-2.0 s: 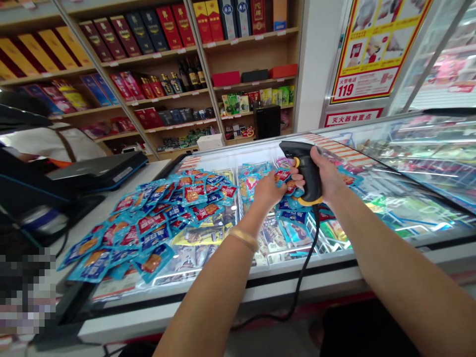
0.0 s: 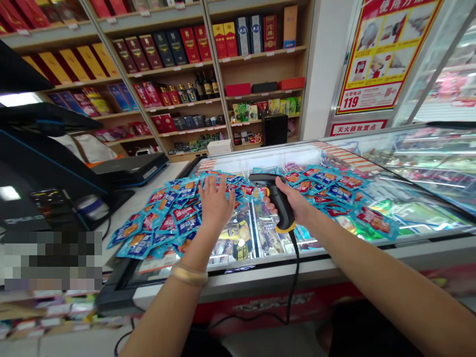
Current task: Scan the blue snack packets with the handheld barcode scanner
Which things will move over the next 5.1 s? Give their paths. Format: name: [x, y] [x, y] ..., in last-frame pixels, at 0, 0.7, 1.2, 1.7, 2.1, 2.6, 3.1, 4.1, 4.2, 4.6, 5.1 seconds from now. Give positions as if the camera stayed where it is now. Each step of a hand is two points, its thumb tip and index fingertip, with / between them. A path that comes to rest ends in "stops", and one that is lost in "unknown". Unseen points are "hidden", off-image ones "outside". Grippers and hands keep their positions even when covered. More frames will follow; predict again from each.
black and yellow handheld barcode scanner: [278, 198] [347, 212] [343, 210] [351, 212] [318, 219] [315, 224] [291, 219] [328, 217] [330, 216] [328, 216] [328, 219]
blue snack packet: hidden hidden [296, 180] [292, 192] [273, 203] [276, 201] [251, 207] [206, 220] stops
blue snack packet: hidden hidden hidden hidden hidden hidden hidden hidden hidden [294, 196] [274, 189]
left hand: [234, 191]/[227, 178] [317, 206]/[302, 185] [309, 192]/[301, 182] [288, 194]/[292, 202] [264, 200]/[267, 207] [265, 202]/[268, 209] [223, 197]/[226, 186] [282, 199]/[275, 180] [293, 194]/[287, 178] [288, 196]/[290, 196] [276, 195]/[269, 191]
right hand: [273, 177]/[267, 192] [350, 189]/[334, 202] [347, 187]/[330, 200] [357, 190]/[340, 201] [323, 196]/[310, 209] [317, 197]/[303, 211] [294, 195]/[283, 211] [330, 192]/[319, 204] [334, 193]/[323, 206] [335, 193]/[320, 205] [332, 195]/[319, 208]

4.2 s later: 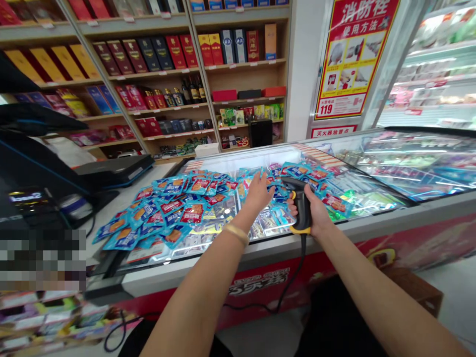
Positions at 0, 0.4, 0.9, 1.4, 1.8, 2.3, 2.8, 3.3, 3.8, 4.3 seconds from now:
black and yellow handheld barcode scanner: [300, 202] [298, 203] [297, 205] [294, 211] [293, 211] [277, 211] [262, 218] [300, 207] stops
blue snack packet: hidden [273, 190] [253, 183] [252, 182] [253, 183] [233, 190] [212, 196] [190, 203] stops
left hand: [272, 188]/[267, 175] [268, 191]/[270, 191] [257, 188]/[251, 186] [239, 180]/[248, 178] [239, 181]/[251, 178] [221, 188]/[220, 178] [204, 209]/[196, 195] [270, 203]/[263, 189] [261, 191]/[260, 193] unknown
right hand: [303, 184]/[294, 194] [303, 182]/[292, 194] [300, 184]/[290, 196] [291, 188]/[281, 201] [289, 189]/[279, 203] [274, 189]/[266, 203] [258, 196]/[251, 209] [298, 187]/[289, 198] stops

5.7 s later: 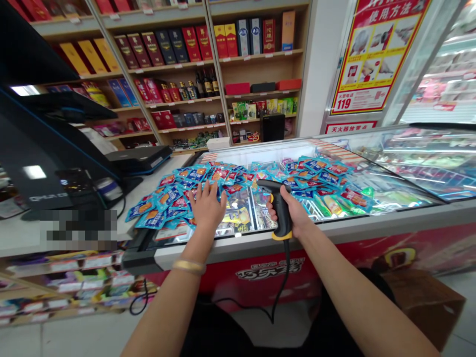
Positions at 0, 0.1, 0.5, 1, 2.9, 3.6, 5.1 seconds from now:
black and yellow handheld barcode scanner: [280, 206] [280, 206] [313, 200] [320, 199] [320, 199] [264, 209] [328, 199]
left hand: [223, 193]/[216, 183] [222, 192]/[216, 181] [280, 194]/[278, 179] [291, 193]/[291, 180] unknown
right hand: [278, 186]/[270, 200] [279, 185]/[270, 200] [314, 180]/[304, 189] [322, 178]/[311, 189] [319, 179]/[310, 190] [263, 188]/[254, 201] [331, 177]/[320, 191]

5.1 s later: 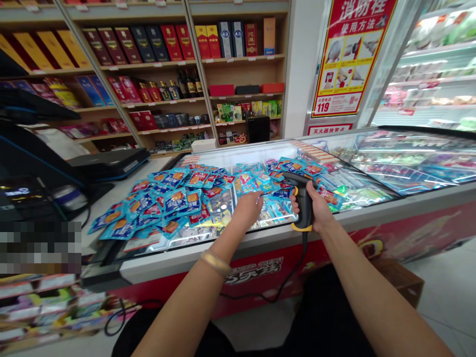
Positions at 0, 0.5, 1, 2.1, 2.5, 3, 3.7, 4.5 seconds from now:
black and yellow handheld barcode scanner: [303, 199] [299, 205] [299, 204] [273, 207] [319, 198] [317, 198] [307, 200] [288, 212]
blue snack packet: hidden hidden hidden hidden hidden [275, 179] [248, 184] [245, 187]
left hand: [261, 198]/[263, 193] [253, 193]/[255, 202] [252, 192]/[256, 192] [218, 195]/[215, 181] [284, 192]/[276, 178] [274, 191]/[277, 179] [249, 189]/[253, 191] [235, 189]/[237, 181]
right hand: [305, 179]/[296, 192] [296, 183]/[289, 195] [296, 183]/[289, 194] [271, 186]/[265, 200] [320, 177]/[310, 189] [319, 177]/[307, 188] [309, 178]/[299, 192] [278, 191]/[277, 206]

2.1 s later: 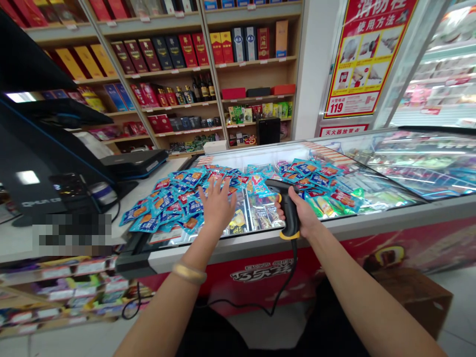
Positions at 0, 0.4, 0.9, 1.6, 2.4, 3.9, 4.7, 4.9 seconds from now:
black and yellow handheld barcode scanner: [288, 206] [335, 199] [333, 199] [323, 200] [304, 212] [311, 200] [320, 197] [319, 198]
blue snack packet: hidden hidden [289, 179] [262, 183] [259, 186] hidden hidden hidden
left hand: [234, 193]/[230, 180] [298, 192]/[290, 178] [288, 191]/[291, 179] [263, 189]/[267, 191] [249, 188]/[250, 181] [273, 190]/[271, 178] [276, 180]/[279, 180] [274, 182]/[278, 185]
right hand: [287, 186]/[280, 199] [337, 178]/[326, 190] [336, 177]/[323, 189] [326, 179]/[314, 192] [294, 191]/[292, 205] [311, 180]/[301, 190] [326, 177]/[314, 188] [323, 177]/[313, 188]

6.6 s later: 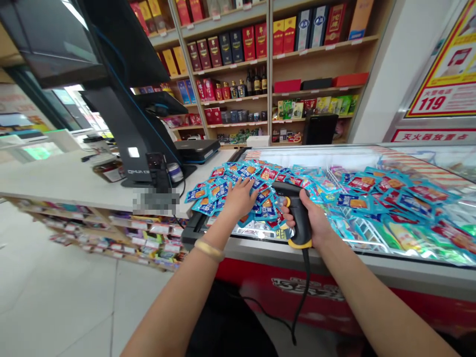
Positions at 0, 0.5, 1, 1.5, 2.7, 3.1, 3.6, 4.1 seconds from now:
black and yellow handheld barcode scanner: [297, 211] [360, 211] [423, 224] [415, 226] [399, 224] [308, 216] [336, 216] [430, 222]
blue snack packet: hidden hidden [351, 199] [322, 177] [313, 171] [241, 168] hidden hidden
left hand: [257, 191]/[256, 181] [310, 189]/[310, 174] [359, 209]/[348, 188] [323, 180]/[310, 173] [316, 173]/[315, 165] [248, 175]/[244, 167] [275, 174]/[272, 163] [363, 210]/[355, 190]
right hand: [297, 188]/[287, 202] [362, 188]/[346, 199] [435, 199]/[406, 209] [420, 199]/[398, 211] [406, 199]/[384, 211] [314, 192]/[301, 206] [341, 193]/[328, 206] [450, 200]/[419, 211]

